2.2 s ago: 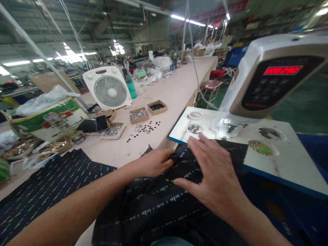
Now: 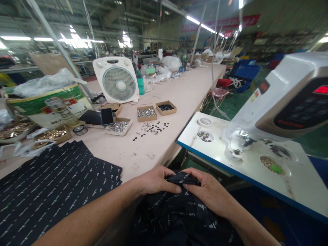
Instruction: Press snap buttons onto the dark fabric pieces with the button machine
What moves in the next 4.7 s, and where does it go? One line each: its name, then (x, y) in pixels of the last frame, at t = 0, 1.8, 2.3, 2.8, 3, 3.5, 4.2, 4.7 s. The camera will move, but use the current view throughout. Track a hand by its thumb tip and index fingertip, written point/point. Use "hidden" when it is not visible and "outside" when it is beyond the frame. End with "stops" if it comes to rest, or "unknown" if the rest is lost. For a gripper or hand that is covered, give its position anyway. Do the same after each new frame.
dark printed fabric piece: (174, 212) hidden hidden hidden (183, 202) outside outside outside
small metal snap button: hidden (158, 131) (157, 131) (165, 141) (180, 176) (197, 234) outside outside
right hand: (184, 183)/(177, 176) (160, 131)/(159, 132) (159, 131)/(158, 133) (165, 140)/(166, 142) (181, 177)/(181, 177) (201, 239)/(197, 236) outside/(198, 243) outside/(197, 240)

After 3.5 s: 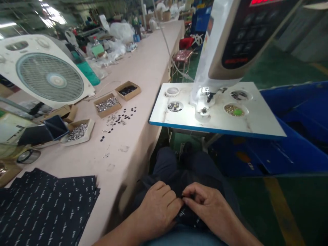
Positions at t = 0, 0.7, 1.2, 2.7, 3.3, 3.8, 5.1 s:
dark printed fabric piece: (184, 213) (187, 224) (184, 229) (179, 225) (180, 210) (180, 206) (182, 207)
small metal snap button: (182, 197) (186, 208) (182, 210) hidden hidden hidden hidden
left hand: (176, 208)/(179, 205) (175, 218)/(182, 213) (174, 220)/(181, 218) (168, 216)/(175, 218) (183, 227)/(177, 217) (181, 229)/(175, 216) (183, 228)/(178, 221)
right hand: (187, 199)/(182, 199) (190, 211)/(183, 205) (189, 212)/(180, 205) (186, 214)/(171, 206) (185, 219)/(169, 197) (185, 210)/(173, 191) (188, 216)/(173, 196)

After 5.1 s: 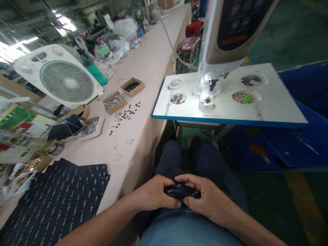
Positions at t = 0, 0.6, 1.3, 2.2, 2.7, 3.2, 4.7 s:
dark printed fabric piece: (181, 192) (178, 189) (171, 190) (173, 190) (174, 192) (174, 192) (175, 190)
left hand: (180, 209)/(177, 203) (179, 206)/(178, 201) (170, 206)/(169, 200) (173, 208)/(170, 202) (173, 211)/(171, 204) (174, 210)/(172, 203) (175, 204)/(170, 200)
right hand: (187, 200)/(174, 182) (182, 196)/(174, 183) (176, 198)/(167, 181) (178, 197)/(168, 181) (177, 202)/(168, 182) (179, 200)/(168, 180) (179, 197)/(171, 180)

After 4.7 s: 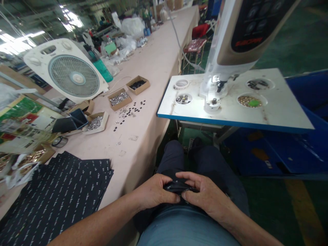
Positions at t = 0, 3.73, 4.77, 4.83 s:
snap button cap: hidden (163, 127) (220, 95) (219, 95)
right hand: (183, 195)/(174, 178) (164, 129)/(163, 128) (220, 91)/(227, 90) (220, 91)/(227, 89)

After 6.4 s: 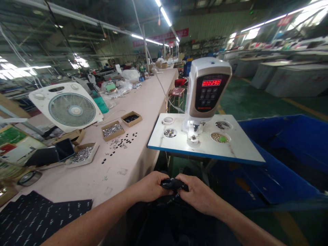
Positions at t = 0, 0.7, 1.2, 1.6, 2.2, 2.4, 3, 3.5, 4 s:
dark printed fabric piece: (172, 208) (183, 189) (192, 171) (197, 161) (199, 161) (199, 161) (195, 161) stops
left hand: (172, 193)/(167, 193) (189, 180)/(186, 179) (195, 160)/(193, 160) (196, 139)/(195, 140) (195, 136)/(193, 137) (195, 137)/(193, 138) (194, 136)/(189, 138) (190, 137)/(188, 139) (191, 138)/(189, 139)
right hand: (181, 189)/(178, 192) (191, 174)/(193, 182) (196, 154)/(198, 162) (196, 135)/(196, 142) (197, 133)/(198, 138) (195, 133)/(197, 138) (197, 134)/(197, 134) stops

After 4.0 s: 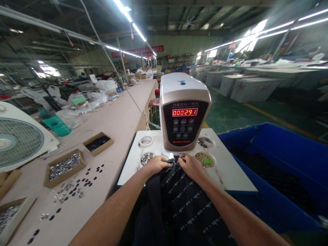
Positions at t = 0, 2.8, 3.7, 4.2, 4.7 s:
right hand: (179, 158)/(179, 158) outside outside/(174, 200) outside outside

